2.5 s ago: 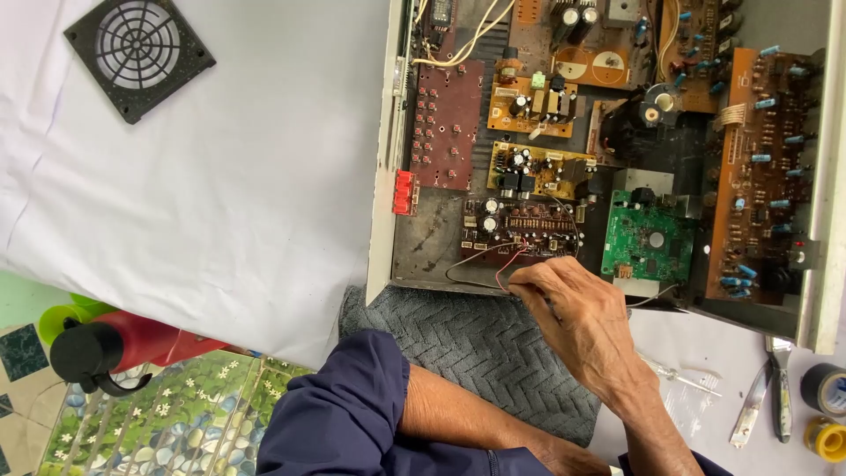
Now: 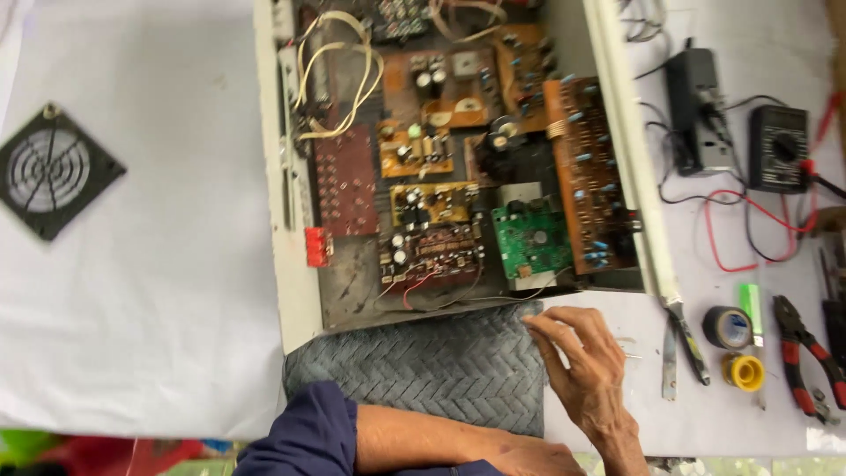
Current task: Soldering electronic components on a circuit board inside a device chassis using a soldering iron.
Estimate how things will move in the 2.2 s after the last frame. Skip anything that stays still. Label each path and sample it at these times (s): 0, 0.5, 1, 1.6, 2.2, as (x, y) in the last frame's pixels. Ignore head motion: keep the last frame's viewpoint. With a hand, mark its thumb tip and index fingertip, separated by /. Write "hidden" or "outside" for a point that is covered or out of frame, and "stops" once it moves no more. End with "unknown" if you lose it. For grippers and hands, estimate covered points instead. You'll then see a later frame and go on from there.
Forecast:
right hand: (532, 331)/(529, 316) (630, 355)/(614, 364) (619, 352)/(600, 367) (619, 350)/(599, 369) (619, 361)/(604, 377)

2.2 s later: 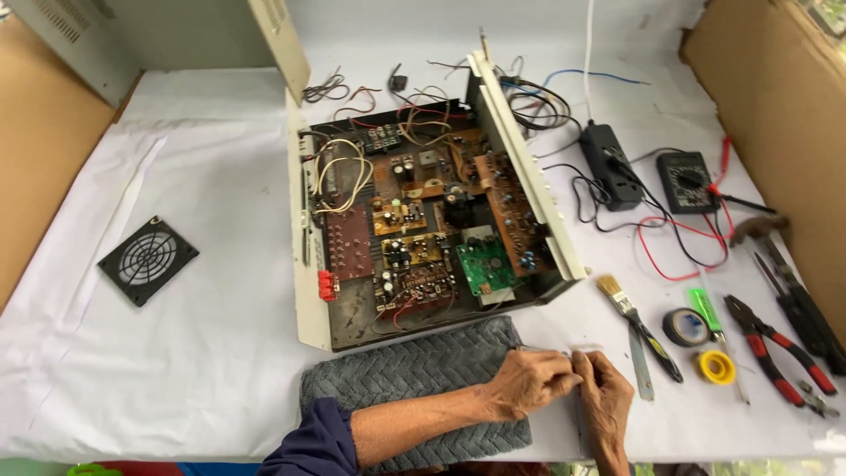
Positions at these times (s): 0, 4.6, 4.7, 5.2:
black power plug: (616, 164) (629, 146) (632, 150) (625, 154)
left hand: (581, 377)/(571, 374) (585, 393)/(563, 396) stops
right hand: (578, 355)/(572, 373) (647, 147)/(655, 153) stops

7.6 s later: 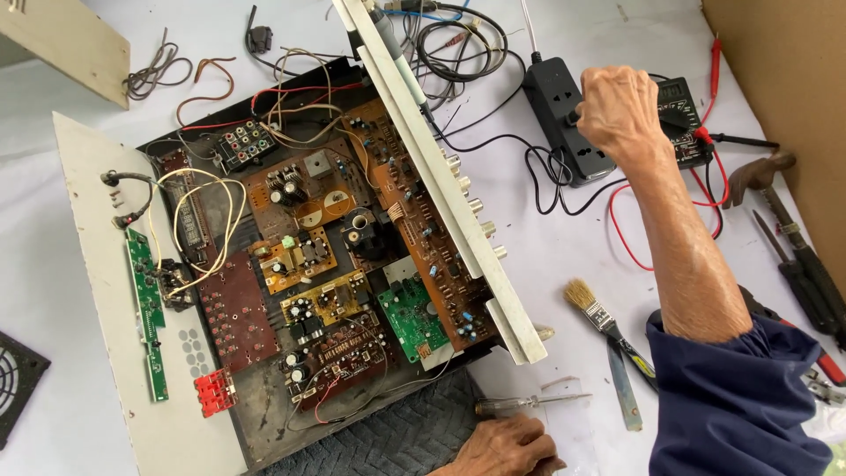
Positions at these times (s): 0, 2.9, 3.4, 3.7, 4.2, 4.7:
grey and white soldering iron: hidden (446, 1) outside outside (554, 190) (522, 342)
right hand: (585, 106)/(598, 110) (438, 78)/(442, 83) (488, 60)/(472, 56) (544, 73)/(504, 55) (564, 242)/(551, 199) (558, 327)/(563, 292)

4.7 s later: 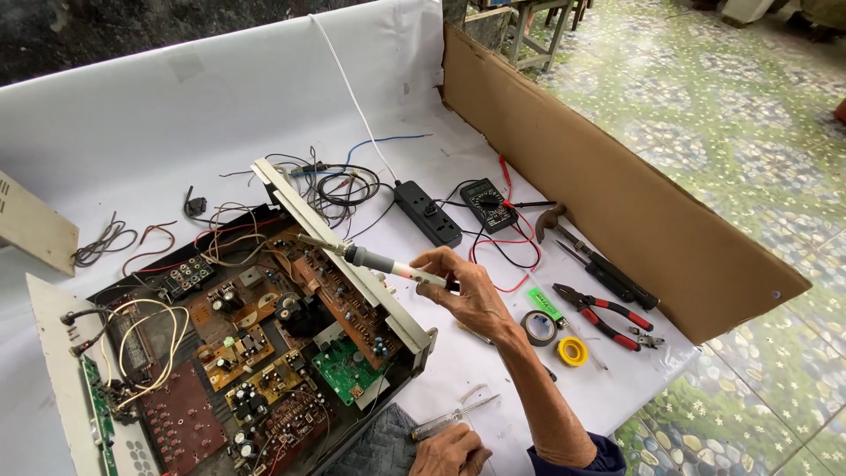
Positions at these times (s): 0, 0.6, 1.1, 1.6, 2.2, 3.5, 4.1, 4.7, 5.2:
grey and white soldering iron: (371, 260) (396, 273) (401, 307) (393, 345) (357, 355) (344, 357) (345, 351) (449, 245) (613, 230)
left hand: (487, 447)/(474, 451) (484, 448)/(472, 454) (480, 438)/(488, 448) (412, 382)/(412, 351) (380, 361)/(384, 343) (366, 359)/(372, 342) (367, 355)/(366, 337) (502, 435)/(503, 418) outside/(522, 469)
right hand: (418, 290)/(414, 269) (442, 300)/(440, 279) (454, 328)/(454, 313) (442, 361)/(441, 345) (448, 407)/(446, 407) (427, 369)/(423, 371) (378, 355)/(362, 335) (466, 260)/(465, 253) (619, 216)/(613, 211)

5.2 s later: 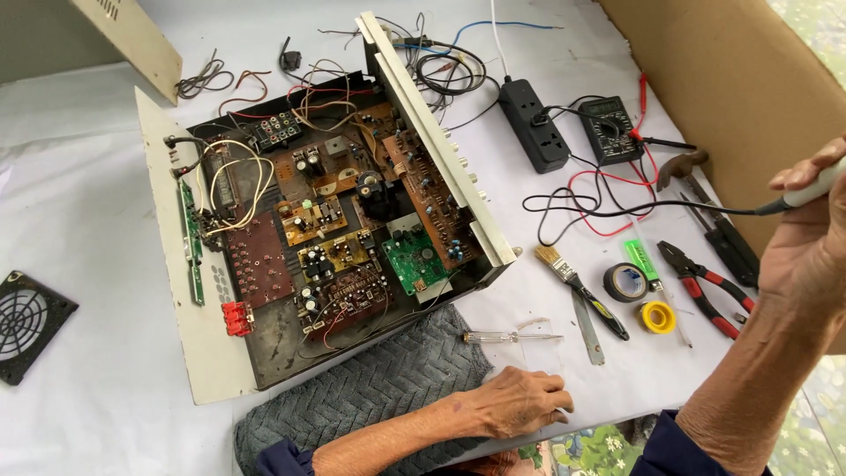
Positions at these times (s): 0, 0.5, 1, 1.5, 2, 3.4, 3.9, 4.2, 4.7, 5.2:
grey and white soldering iron: (817, 186) (481, 186) (421, 239) (421, 235) (388, 242) (402, 247) stops
left hand: (566, 419)/(563, 408) (565, 401)/(574, 400) (546, 396)/(556, 390) (536, 391)/(548, 391) (542, 390)/(543, 391) (544, 388)/(537, 391) stops
right hand: (842, 168)/(829, 160) (517, 194)/(510, 169) (451, 236)/(439, 218) (443, 235)/(436, 213) (408, 244)/(408, 227) (422, 247)/(418, 226) stops

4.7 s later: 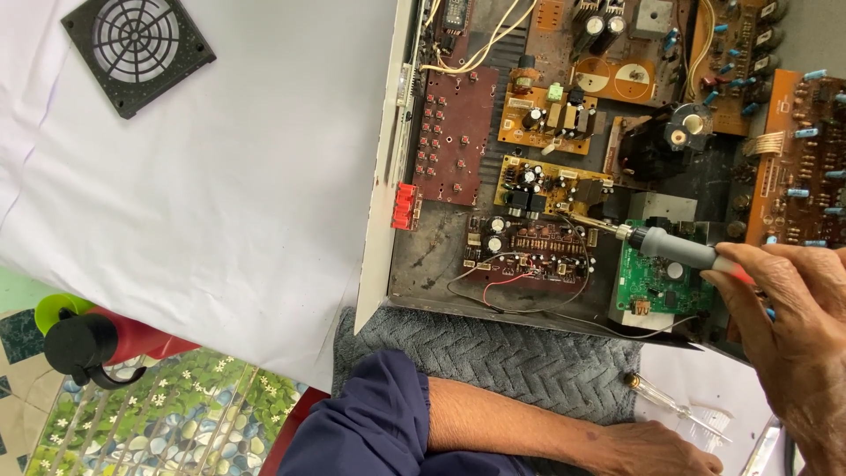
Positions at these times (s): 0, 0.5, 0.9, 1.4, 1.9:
grey and white soldering iron: (677, 249) (674, 250) (682, 258) (661, 279) (666, 280)
right hand: (717, 277)/(731, 245) (713, 279)/(729, 246) (727, 293)/(739, 254) (704, 309)/(715, 270) (709, 306)/(720, 267)

